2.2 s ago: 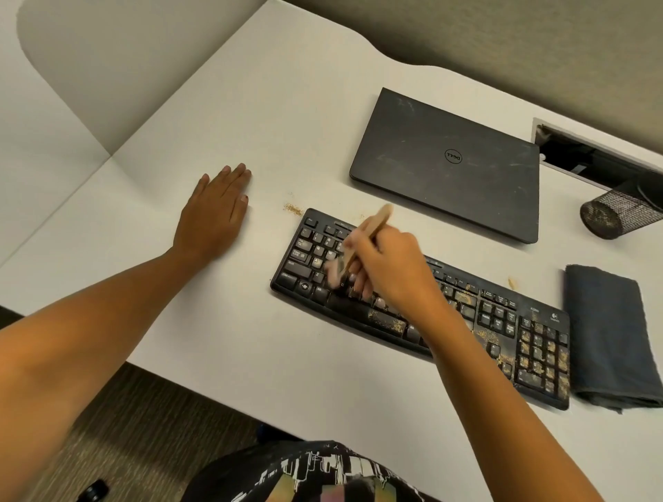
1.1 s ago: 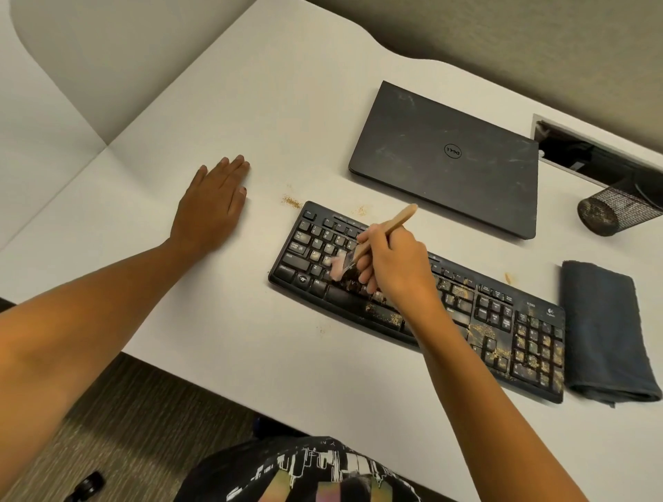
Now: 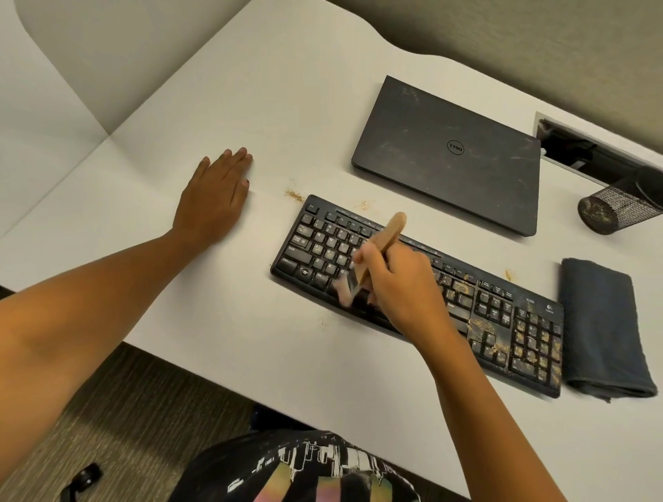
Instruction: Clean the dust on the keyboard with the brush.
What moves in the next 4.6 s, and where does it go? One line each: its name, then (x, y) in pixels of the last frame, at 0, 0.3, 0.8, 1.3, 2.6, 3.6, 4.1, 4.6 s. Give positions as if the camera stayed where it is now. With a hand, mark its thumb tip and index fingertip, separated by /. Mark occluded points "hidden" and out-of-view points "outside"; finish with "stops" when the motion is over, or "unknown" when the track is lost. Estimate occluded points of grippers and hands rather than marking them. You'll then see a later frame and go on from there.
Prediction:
wooden-handled brush with pink bristles: (367, 261) (352, 257) (358, 250) (373, 281) (451, 352) (461, 347) (500, 349) (498, 334)
right hand: (364, 242)/(352, 261) (352, 250)/(349, 259) (352, 244)/(347, 251) (359, 275)/(346, 272) (453, 348)/(442, 347) (472, 330)/(451, 352) (492, 337)/(473, 342) (505, 330)/(484, 331)

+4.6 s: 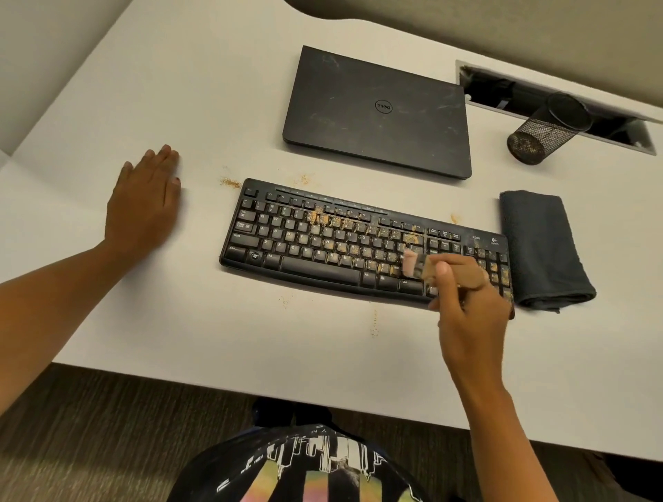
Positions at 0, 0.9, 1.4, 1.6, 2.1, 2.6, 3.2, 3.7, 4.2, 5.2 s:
wooden-handled brush with pink bristles: (440, 269) (426, 278) (367, 225) (279, 186) (329, 206) (439, 227) (246, 162) (383, 191) (351, 168) (372, 191)
right hand: (446, 265)/(427, 270) (433, 250)/(418, 279) (368, 213)/(352, 230) (278, 182)/(262, 200) (341, 198)/(329, 213) (450, 211)/(434, 225) (247, 150)/(250, 159) (376, 173)/(376, 180) (358, 148)/(361, 165) (380, 179)/(371, 196)

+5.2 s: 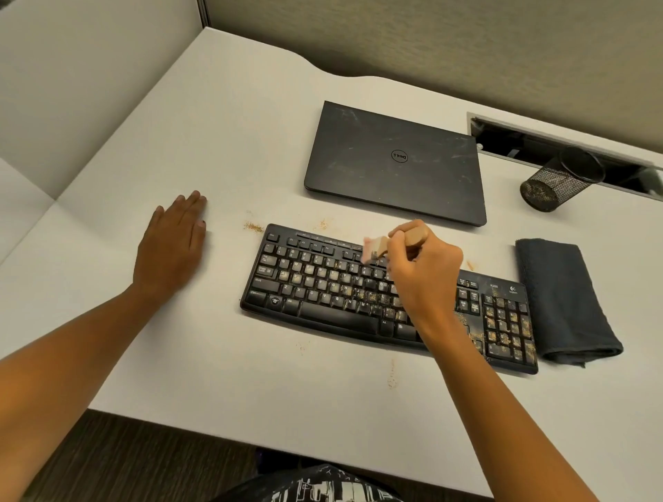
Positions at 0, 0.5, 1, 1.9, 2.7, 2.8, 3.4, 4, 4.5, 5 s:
wooden-handled brush with pink bristles: (392, 243) (391, 246) (403, 245) (326, 221) (440, 240) (423, 245) (433, 246) (431, 253) (443, 245) (466, 243)
right hand: (399, 232)/(390, 247) (402, 236)/(389, 251) (413, 235)/(402, 251) (327, 214)/(316, 230) (445, 231)/(431, 241) (432, 233)/(420, 248) (443, 227)/(432, 246) (443, 233)/(430, 257) (455, 229)/(445, 259) (476, 229)/(468, 258)

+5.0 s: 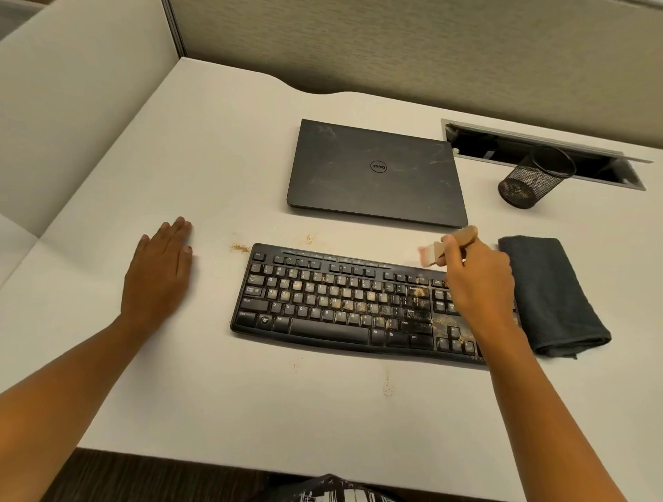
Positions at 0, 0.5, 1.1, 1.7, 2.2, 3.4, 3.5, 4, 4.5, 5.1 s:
wooden-handled brush with pink bristles: (446, 246) (445, 268) (439, 254) (455, 265) (440, 267) (445, 252) (442, 260) (439, 266) (438, 279) (439, 290)
right hand: (454, 232)/(450, 261) (453, 243)/(447, 271) (445, 243)/(439, 266) (464, 247)/(457, 275) (449, 255)/(439, 280) (455, 241)/(446, 255) (459, 242)/(453, 259) (443, 258)/(433, 264) (442, 282)/(436, 270) (440, 289)/(437, 272)

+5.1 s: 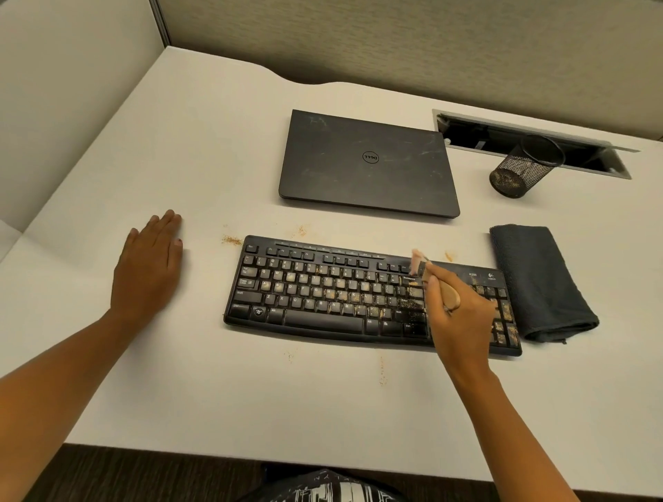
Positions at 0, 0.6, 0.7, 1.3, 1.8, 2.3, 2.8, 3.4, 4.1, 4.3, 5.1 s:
wooden-handled brush with pink bristles: (432, 278) (462, 265) (443, 271) (453, 273) (445, 265) (449, 255) (431, 261) (421, 269) (412, 272) stops
right hand: (433, 277)/(430, 261) (462, 264)/(452, 253) (457, 265)/(442, 261) (460, 255)/(442, 271) (455, 253)/(440, 272) (462, 242)/(441, 255) (437, 257)/(422, 250) (428, 266)/(421, 251) (416, 269)/(409, 255) (418, 265)/(413, 250) (418, 262)/(409, 250)

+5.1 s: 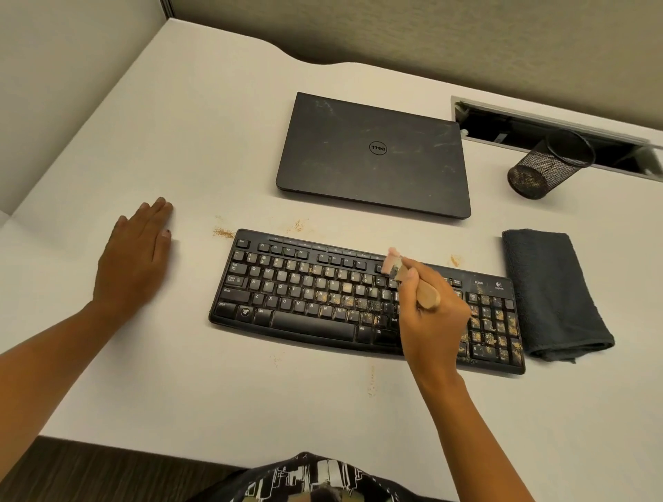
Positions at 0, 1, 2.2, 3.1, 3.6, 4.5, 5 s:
wooden-handled brush with pink bristles: (409, 278) (404, 262) (417, 250) (415, 260) (374, 253) (296, 228) (281, 234)
right hand: (417, 270)/(409, 256) (408, 260)/(405, 243) (425, 238)/(408, 236) (424, 259)/(418, 249) (382, 246)/(366, 242) (298, 217)/(283, 225) (282, 228)/(273, 215)

